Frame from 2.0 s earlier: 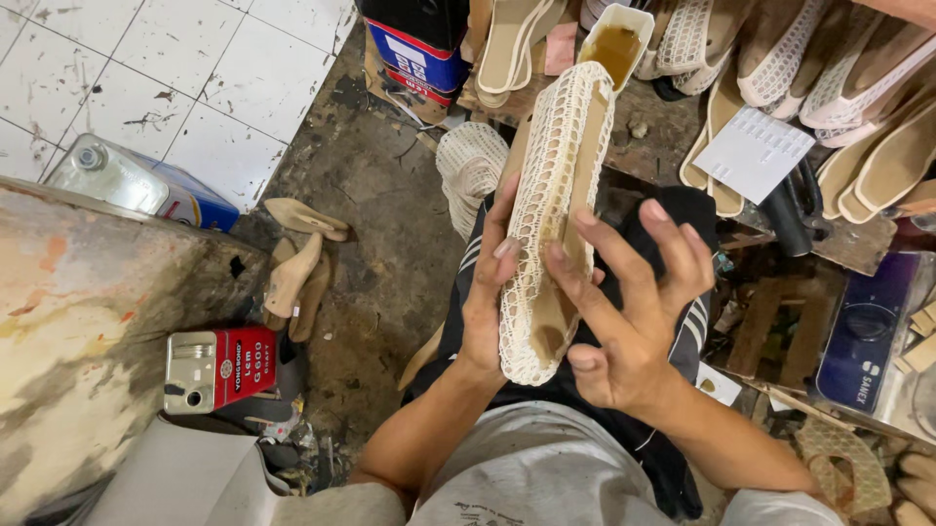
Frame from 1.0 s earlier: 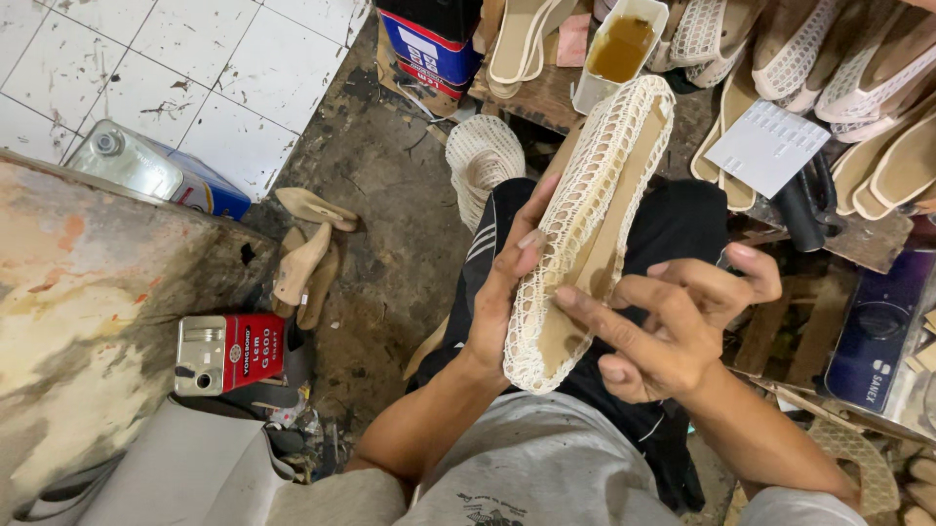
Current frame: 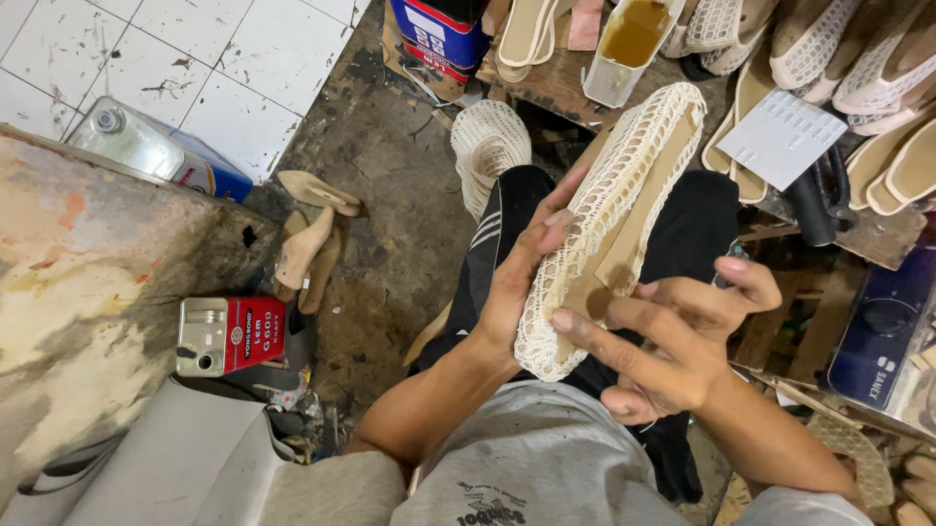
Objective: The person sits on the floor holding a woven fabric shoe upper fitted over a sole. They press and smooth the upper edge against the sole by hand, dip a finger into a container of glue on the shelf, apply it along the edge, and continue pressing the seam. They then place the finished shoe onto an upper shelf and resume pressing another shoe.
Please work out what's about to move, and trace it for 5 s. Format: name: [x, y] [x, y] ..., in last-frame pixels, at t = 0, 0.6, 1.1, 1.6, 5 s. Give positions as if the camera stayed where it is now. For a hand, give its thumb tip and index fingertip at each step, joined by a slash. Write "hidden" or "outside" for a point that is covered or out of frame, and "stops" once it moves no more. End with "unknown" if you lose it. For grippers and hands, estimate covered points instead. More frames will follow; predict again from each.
cream woven shoe with tan sole: [610, 231] [583, 257] [552, 266] [539, 267] [673, 233]
left hand: [551, 221]/[587, 169] [536, 242]/[571, 199] [508, 252]/[540, 215] [505, 254]/[534, 223] unknown
right hand: [608, 391]/[565, 313] [572, 394]/[542, 318] [529, 378]/[505, 331] [521, 353]/[501, 327] [709, 221]/[686, 178]

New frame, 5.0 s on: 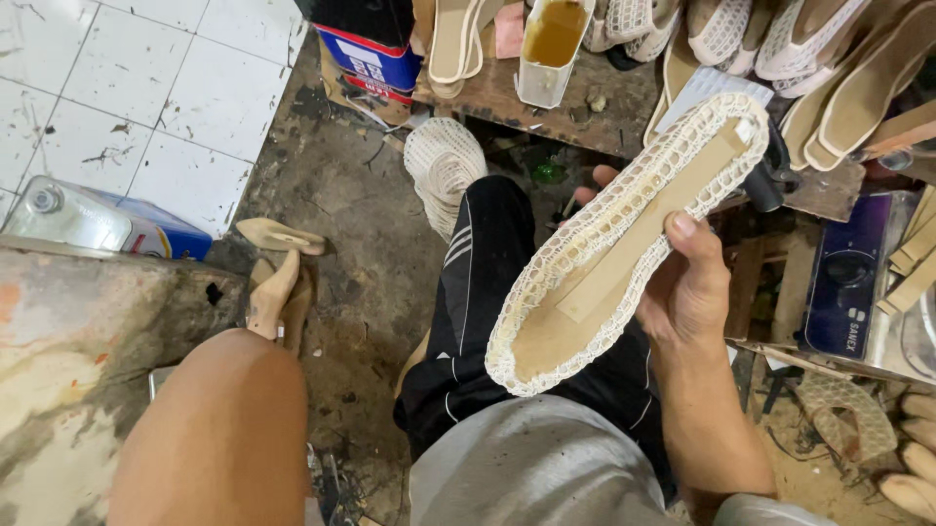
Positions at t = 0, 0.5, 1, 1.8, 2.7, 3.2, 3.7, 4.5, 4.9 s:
cream woven shoe with tan sole: [626, 245] [614, 248] [509, 224] [514, 199] [596, 221] [604, 224] [602, 223] [621, 229] [622, 233]
right hand: [674, 222]/[632, 161] [678, 212]/[645, 151] [601, 111]/[591, 53] [644, 58]/[619, 41] [663, 319]/[599, 244] [673, 341]/[601, 274] [667, 346]/[594, 283] [663, 342]/[608, 294] [649, 354]/[610, 307]

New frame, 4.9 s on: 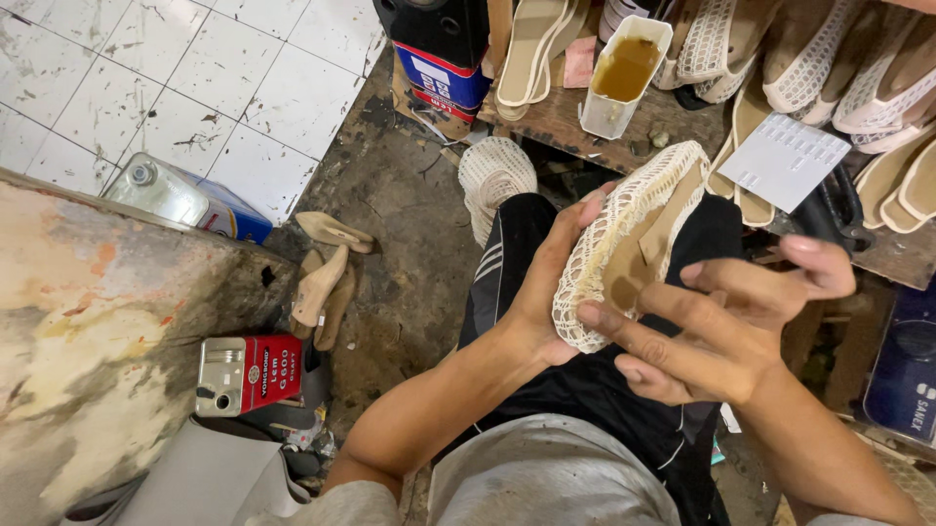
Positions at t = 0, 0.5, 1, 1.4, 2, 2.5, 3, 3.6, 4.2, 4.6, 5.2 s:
cream woven shoe with tan sole: [626, 245] [603, 284] [555, 236] [550, 233] [571, 217] [591, 248] [603, 275] [608, 277] [606, 284] [609, 292] [604, 309]
left hand: [582, 201]/[627, 189] [565, 222]/[632, 223] [577, 305]/[529, 166] [572, 296]/[522, 187] [602, 277]/[550, 179] [623, 303]/[573, 214] [629, 336]/[582, 228] [628, 348]/[588, 222] [623, 349]/[586, 219] [626, 351]/[591, 218] [619, 353]/[593, 221]
right hand: [626, 354]/[596, 307] [632, 347]/[677, 204] [588, 304]/[660, 120] [635, 73]/[626, 80] [687, 113]/[630, 134] [683, 327]/[605, 255] [693, 321]/[613, 265] [674, 329]/[614, 264] [660, 331]/[616, 265] [659, 332]/[617, 264] [654, 320]/[619, 260]

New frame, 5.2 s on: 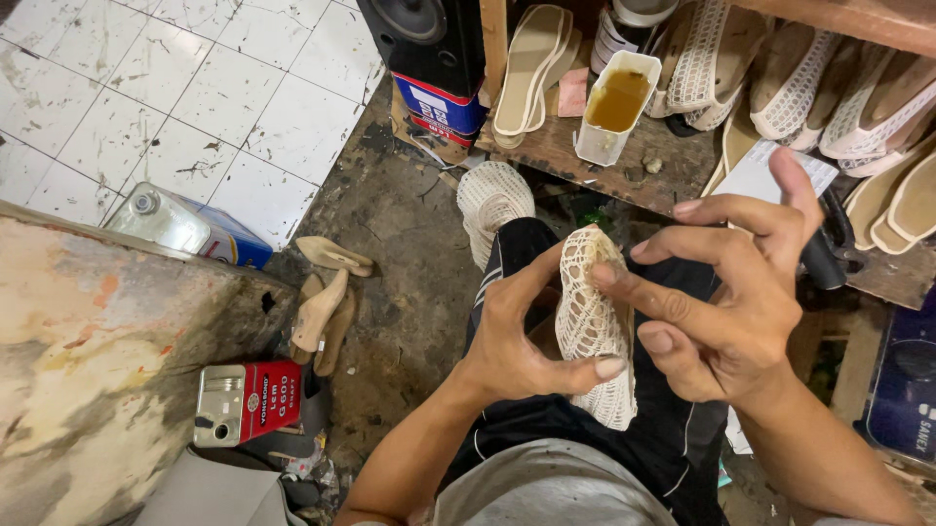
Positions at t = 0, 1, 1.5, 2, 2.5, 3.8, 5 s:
cream woven shoe with tan sole: [595, 321] [537, 324] [563, 290] [574, 313] [580, 326] [541, 309] [574, 329]
left hand: [611, 365]/[583, 235] [470, 260]/[509, 234] [539, 266]/[531, 195] [554, 291]/[547, 211] [558, 294]/[557, 215] [488, 243]/[543, 234] [559, 298]/[551, 215]
right hand: [642, 329]/[607, 271] [634, 142]/[605, 121] [664, 227]/[593, 188] [653, 264]/[601, 207] [627, 297]/[603, 233] [671, 102]/[646, 83] [651, 296]/[607, 216]

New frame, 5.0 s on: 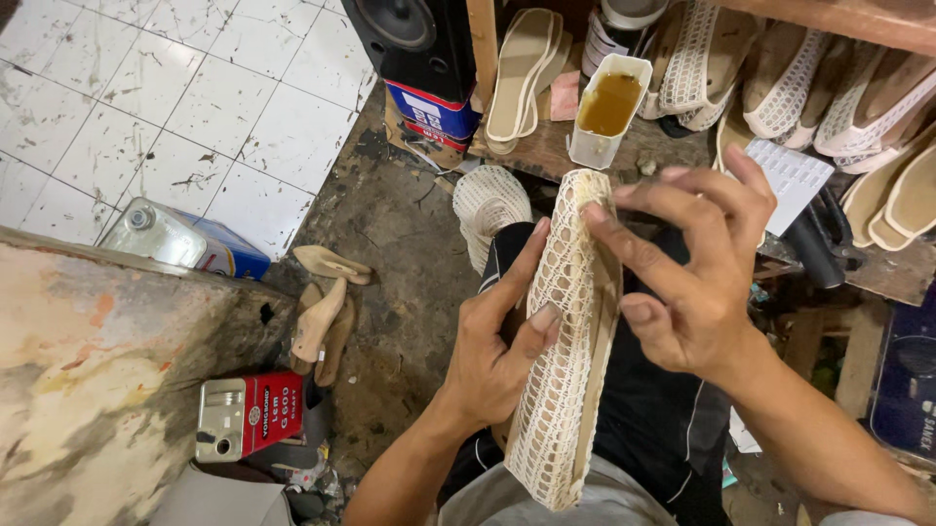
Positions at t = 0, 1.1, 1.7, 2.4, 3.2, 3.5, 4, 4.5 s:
cream woven shoe with tan sole: [566, 339] [567, 353] [565, 356] [566, 359] [569, 363] [573, 365] [585, 322] [510, 337]
left hand: [550, 308]/[540, 224] [544, 308]/[546, 227] [542, 308]/[550, 230] [546, 317]/[552, 234] [558, 332]/[559, 244] [567, 338]/[562, 245] [602, 354]/[575, 262] [463, 292]/[509, 265]
right hand: [639, 309]/[594, 226] [629, 335]/[596, 254] [620, 348]/[594, 283] [634, 339]/[598, 300] [649, 300]/[615, 260] [649, 270]/[631, 230] [677, 243]/[645, 215] [658, 132]/[624, 94]

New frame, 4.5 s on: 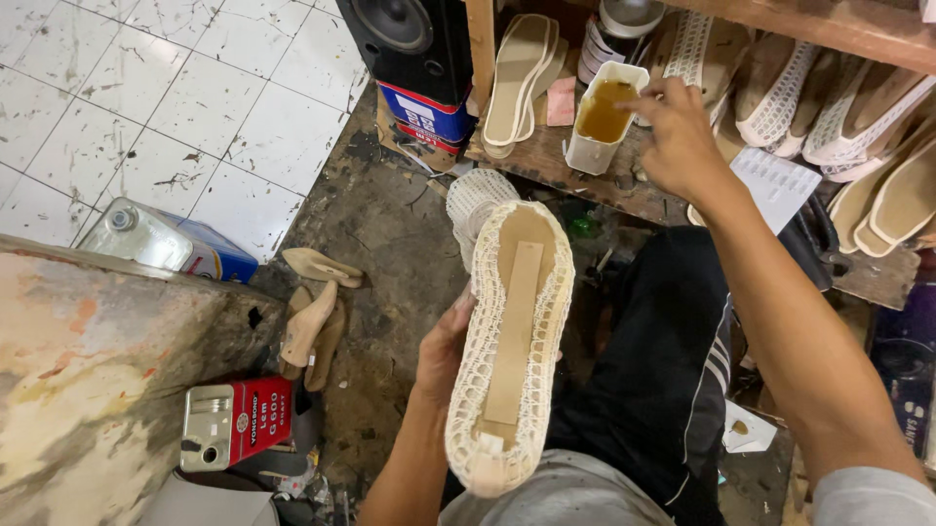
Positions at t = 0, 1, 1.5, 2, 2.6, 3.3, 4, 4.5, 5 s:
cream woven shoe with tan sole: [512, 345] [558, 318] [559, 339] [565, 346] [567, 346] [570, 345] [532, 293] [512, 275] [555, 277]
left hand: [465, 300]/[510, 273] [523, 306]/[524, 246] [527, 325]/[531, 259] [526, 320]/[541, 260] [528, 320]/[541, 262] [527, 321]/[541, 261] [468, 291]/[507, 254] [458, 273]/[496, 238] [505, 287]/[515, 229]
right hand: [654, 142]/[621, 104] [643, 309]/[571, 238] [633, 314]/[592, 244] [642, 338]/[601, 266] [637, 356]/[599, 285] [629, 373]/[601, 313] [669, 188]/[633, 189] [625, 140]/[604, 131] [632, 317]/[578, 250]

